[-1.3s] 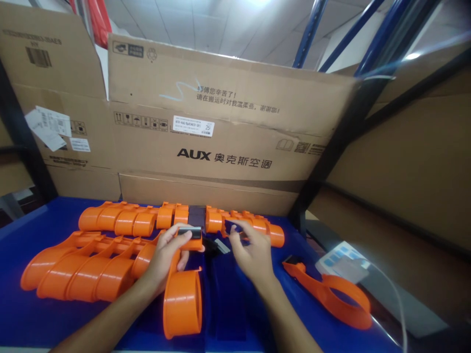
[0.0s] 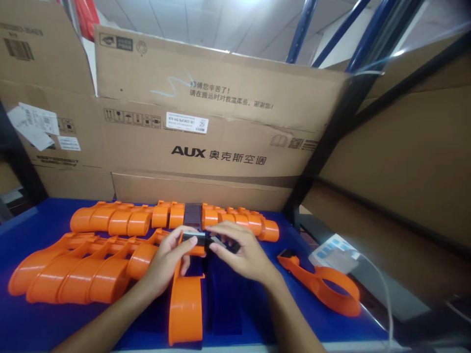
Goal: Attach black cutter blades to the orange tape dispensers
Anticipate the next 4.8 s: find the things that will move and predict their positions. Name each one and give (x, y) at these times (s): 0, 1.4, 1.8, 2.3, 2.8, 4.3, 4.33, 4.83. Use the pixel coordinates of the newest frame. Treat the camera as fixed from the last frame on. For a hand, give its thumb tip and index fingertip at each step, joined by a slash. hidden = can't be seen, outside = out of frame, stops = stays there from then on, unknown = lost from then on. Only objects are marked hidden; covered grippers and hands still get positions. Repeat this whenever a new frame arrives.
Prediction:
orange tape dispenser: (186, 294) (185, 283) (186, 288) (191, 300) (185, 289) (188, 275) (189, 271) (198, 245)
black cutter blade: (196, 238) (217, 241) (217, 243) hidden hidden hidden hidden hidden
thin silver metal strip: hidden (188, 226) (191, 229) (201, 238) (212, 225) hidden hidden hidden
left hand: (196, 236)/(198, 233) (190, 228)/(192, 225) (194, 232)/(194, 226) (201, 243)/(200, 237) (190, 230)/(189, 228) (184, 225)/(182, 224) (182, 223)/(180, 223) (177, 219)/(172, 218)
right hand: (213, 243)/(206, 228) (225, 235)/(228, 245) (227, 221)/(225, 224) (208, 237)/(205, 241) (223, 223)/(220, 228) (225, 233)/(224, 236) (222, 234)/(219, 235) (211, 256)/(204, 232)

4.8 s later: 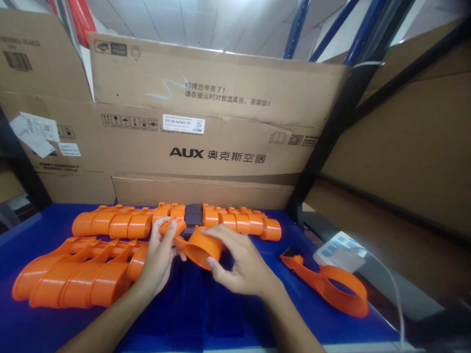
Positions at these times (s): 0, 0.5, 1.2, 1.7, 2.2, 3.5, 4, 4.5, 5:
orange tape dispenser: (197, 247) (260, 240) (272, 263) stops
orange tape dispenser: (330, 285) (330, 285) (330, 285) (323, 289) (317, 267) (181, 265) (190, 264) (188, 264) (192, 264)
left hand: (175, 221)/(171, 220) (183, 228)/(185, 228) (188, 231)/(189, 233) stops
right hand: (210, 258)/(202, 233) (268, 229)/(265, 228) (286, 242)/(285, 245) (311, 265)/(304, 261) (306, 255)/(310, 258) (199, 231)/(203, 235) (203, 232)/(206, 242) (203, 233)/(204, 241) (204, 238)/(199, 240)

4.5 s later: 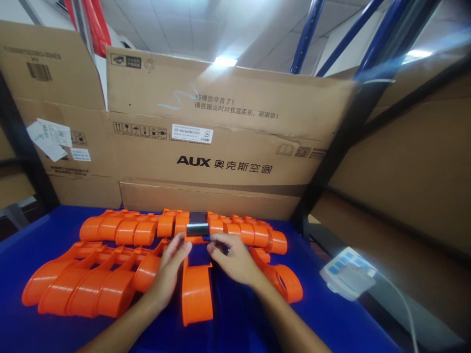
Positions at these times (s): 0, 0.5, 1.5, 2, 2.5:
orange tape dispenser: (197, 281) (201, 281) (202, 272) (196, 278) (169, 262)
left hand: (191, 240)/(192, 234) (194, 242)/(194, 230) (204, 231)/(202, 213) (199, 232)/(200, 217) (170, 212)/(173, 218)
right hand: (209, 245)/(209, 253) (210, 249)/(204, 252) (215, 238)/(208, 245) (212, 240)/(208, 250) (209, 240)/(207, 231)

